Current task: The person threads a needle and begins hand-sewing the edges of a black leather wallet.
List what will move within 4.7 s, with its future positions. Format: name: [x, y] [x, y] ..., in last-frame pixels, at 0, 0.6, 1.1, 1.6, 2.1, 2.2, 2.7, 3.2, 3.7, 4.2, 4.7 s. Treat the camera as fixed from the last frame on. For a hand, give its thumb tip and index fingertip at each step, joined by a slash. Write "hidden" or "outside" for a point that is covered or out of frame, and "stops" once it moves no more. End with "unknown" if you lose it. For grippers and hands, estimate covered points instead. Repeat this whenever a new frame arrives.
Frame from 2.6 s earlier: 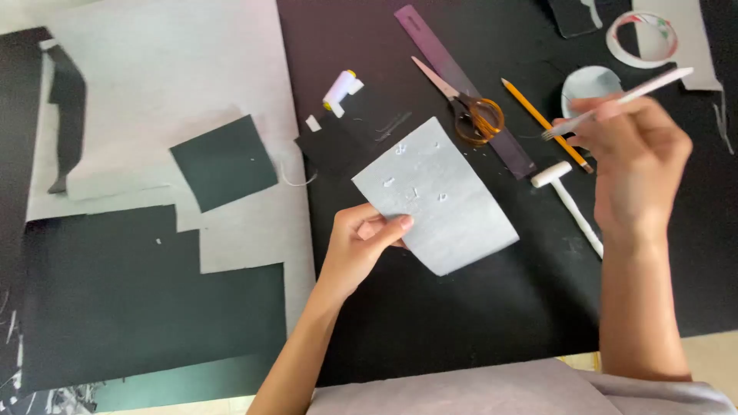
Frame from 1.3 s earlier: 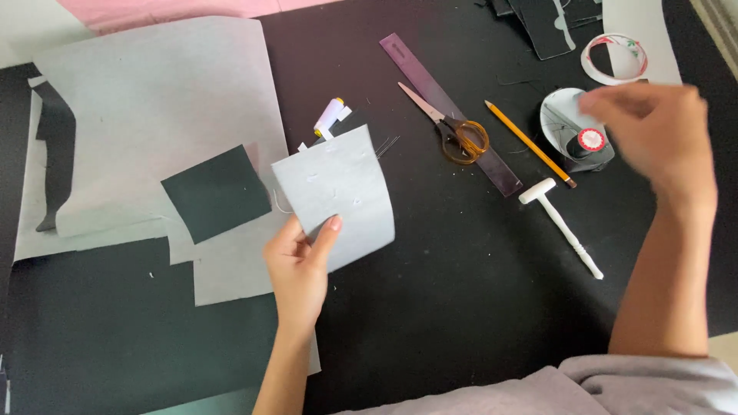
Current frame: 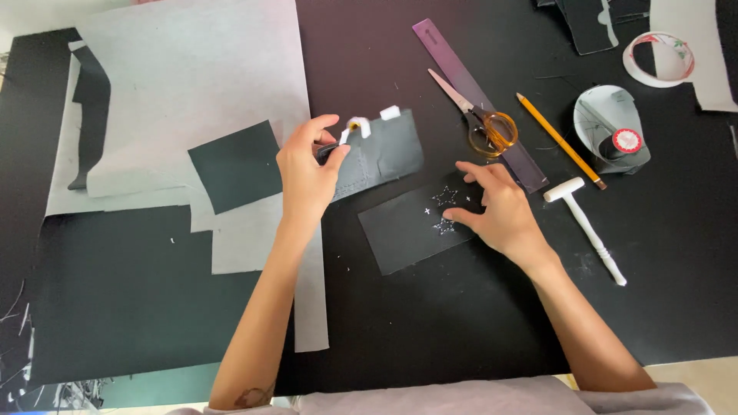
black leather wallet pocket piece with white tape tabs: [371, 156] [399, 186] [422, 220] [427, 227] [567, 176] [558, 179] [603, 184] [611, 198] [503, 256] [442, 258] [436, 265]
star-embroidered leather panel with grey backing: [421, 225] [412, 253] [412, 253] [412, 253] [436, 222] [437, 229] [444, 231] [450, 213] [405, 259] [405, 259] [428, 232]
left hand: [346, 146]/[337, 121] [364, 171]/[349, 138] [381, 199]/[384, 186] [410, 198]/[410, 190] [422, 255]/[392, 200] [423, 249]/[397, 202] [404, 206]/[410, 217] [418, 227]/[425, 205] [409, 208]/[438, 183] [398, 273]/[387, 228] [397, 281]/[395, 242]
right hand: [451, 215]/[459, 167] [431, 177]/[424, 146] [451, 205]/[451, 195] [453, 215]/[457, 203] [617, 174]/[634, 161] [608, 178]/[627, 166] [664, 195]/[678, 173] [705, 219]/[704, 211] [549, 237]/[558, 222] [473, 260]/[496, 229] [465, 267]/[486, 226]

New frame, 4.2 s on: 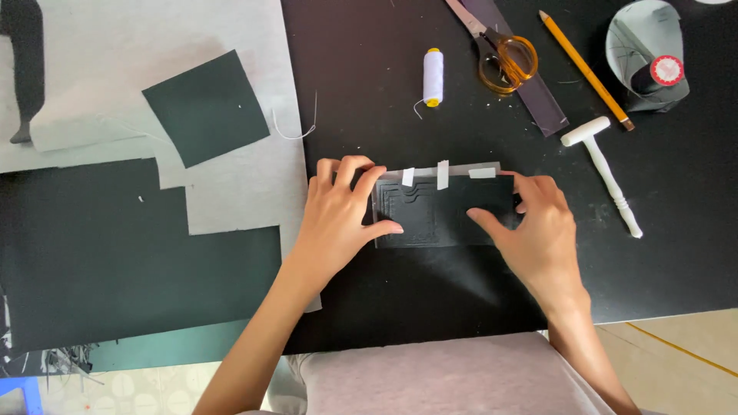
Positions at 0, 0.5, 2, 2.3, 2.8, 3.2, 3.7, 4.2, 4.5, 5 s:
black leather wallet pocket piece with white tape tabs: [443, 211] [436, 219] [423, 185] [426, 188] [415, 175] [414, 173] [413, 171] [412, 166] [416, 167] [424, 176]
star-embroidered leather panel with grey backing: [443, 171] [428, 182] [421, 144] [426, 147] [410, 133] [409, 131] [407, 128] [409, 124] [413, 127] [424, 141]
left hand: [395, 229]/[381, 178] [393, 237]/[390, 194] [392, 190]/[389, 155] [397, 190]/[399, 160] [399, 187]/[388, 150] [394, 195]/[385, 156] [391, 193]/[384, 158] [392, 188]/[384, 156] [394, 191]/[386, 164] [382, 179]/[386, 161]
right hand: [477, 213]/[506, 177] [468, 220]/[494, 174] [457, 180]/[453, 148] [459, 174]/[454, 154] [460, 187]/[456, 141] [460, 184]/[476, 119] [453, 217]/[465, 137] [458, 204]/[495, 102] [466, 181]/[462, 138] [470, 178]/[469, 150]

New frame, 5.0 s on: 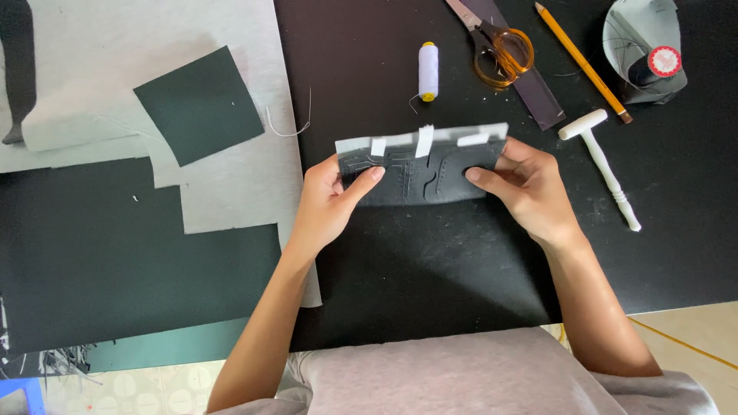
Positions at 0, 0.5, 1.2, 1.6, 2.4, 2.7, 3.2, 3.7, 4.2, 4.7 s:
star-embroidered leather panel with grey backing: [420, 137] [428, 139] [430, 151] [429, 133] [427, 134] [427, 136] [428, 137] [431, 137] [431, 131] [434, 138]
left hand: [377, 176]/[381, 158] [388, 179]/[392, 165] [390, 173]/[384, 156] [395, 171]/[383, 140] [387, 171]/[377, 142] [389, 173]/[379, 142] [393, 176]/[383, 151] [357, 155]/[358, 195] [391, 180]/[390, 157] [395, 187]/[390, 158]
right hand: [466, 174]/[465, 145] [461, 157]/[461, 140] [464, 172]/[468, 149] [464, 168]/[465, 127] [473, 157]/[462, 131] [477, 154]/[462, 137] [479, 157]/[462, 141] [483, 158]/[466, 142] [462, 172]/[460, 141] [457, 172]/[465, 147]

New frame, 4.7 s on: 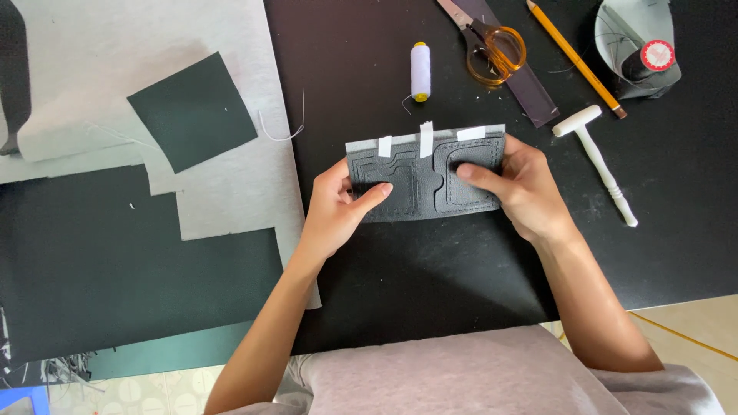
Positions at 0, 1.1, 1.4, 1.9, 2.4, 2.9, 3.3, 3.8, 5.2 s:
black leather wallet pocket piece with white tape tabs: [427, 176] [418, 165] [420, 162] [422, 167] [430, 174] [431, 187] [421, 201] [418, 205] [413, 203]
star-embroidered leather panel with grey backing: [427, 137] [416, 124] [418, 121] [422, 126] [430, 132] [432, 144] [420, 162] [408, 168] [405, 168]
left hand: [389, 187]/[384, 159] [388, 179]/[380, 157] [395, 190]/[384, 163] [392, 179]/[393, 167] [369, 169]/[377, 183] [401, 199]/[394, 172] [406, 204]/[401, 189] [399, 210]/[399, 191] [399, 203]/[397, 188]
right hand: [451, 171]/[459, 146] [453, 173]/[453, 145] [454, 171]/[454, 144] [454, 171]/[455, 146] [455, 165]/[458, 148] [453, 176]/[457, 153] [448, 193]/[455, 133] [431, 180]/[415, 124] [415, 167]/[408, 153]

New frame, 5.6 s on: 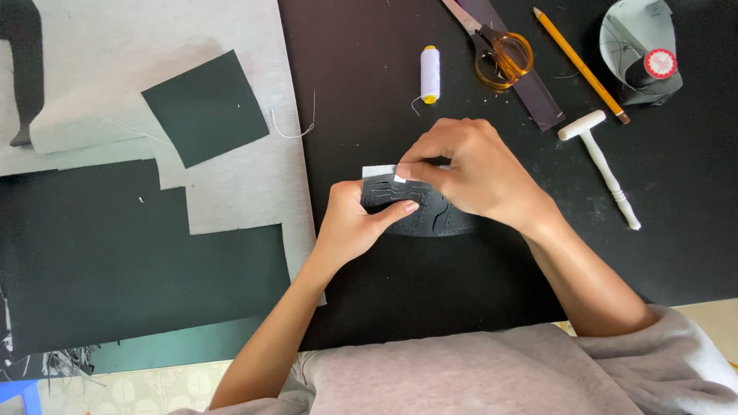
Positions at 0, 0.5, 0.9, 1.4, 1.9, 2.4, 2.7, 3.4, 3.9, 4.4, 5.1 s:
black leather wallet pocket piece with white tape tabs: [427, 207] [425, 204] [427, 207] [420, 198] [414, 196] [435, 177] [432, 175] [445, 172] [438, 162] [442, 168] [447, 162]
star-embroidered leather panel with grey backing: [383, 171] [380, 168] [382, 169] [412, 160] [412, 154] [435, 139] [430, 139] [448, 149] [438, 133] [437, 129] [445, 124]
left hand: [412, 205]/[408, 196] [408, 205]/[408, 189] [408, 205]/[408, 188] [407, 198]/[405, 181] [386, 170]/[377, 193] [362, 158]/[358, 186] [368, 167]/[363, 155] [380, 186]/[380, 164] [380, 179]/[377, 164] [381, 188]/[385, 159] [389, 198]/[356, 129]
right hand: [401, 168]/[400, 177] [401, 169]/[396, 156] [405, 170]/[400, 162] [432, 135]/[423, 115] [463, 162]/[460, 158] [485, 147]/[476, 143] [484, 164]/[479, 143] [485, 174]/[511, 175] [483, 165]/[488, 146] [483, 168]/[481, 132] [490, 168]/[505, 111]

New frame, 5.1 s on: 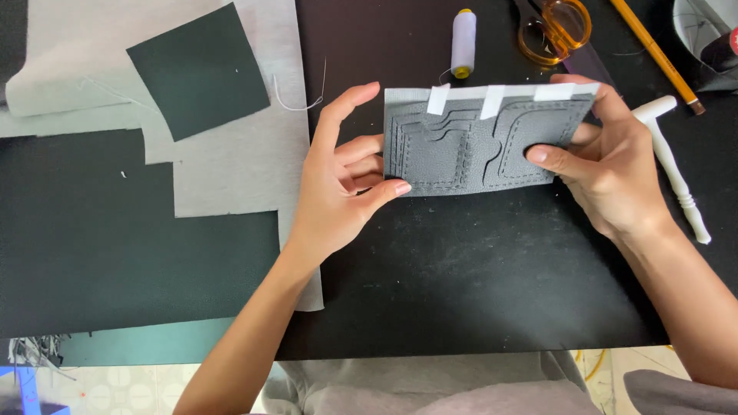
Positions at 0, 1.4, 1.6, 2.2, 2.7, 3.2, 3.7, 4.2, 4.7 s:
black leather wallet pocket piece with white tape tabs: [482, 144] [461, 189] [468, 187] [475, 176] [456, 171] [470, 183] [463, 183] stops
star-embroidered leather panel with grey backing: [487, 92] [423, 133] [433, 130] [484, 131] [460, 121] [470, 136] [464, 140] stops
left hand: [409, 182]/[374, 92] [409, 172]/[413, 164] [417, 180]/[420, 164] [411, 175]/[360, 192] [418, 185]/[417, 173] [391, 192]/[366, 219] [431, 238]/[427, 175] [431, 236]/[457, 202] [455, 225]/[446, 192]
right hand: [535, 155]/[559, 85] [445, 143]/[444, 134] [450, 140]/[454, 136] [507, 107]/[520, 59] [495, 178]/[485, 143] [500, 182]/[523, 137] [485, 246]/[473, 194] [476, 240]/[463, 207] [633, 120]/[633, 89]

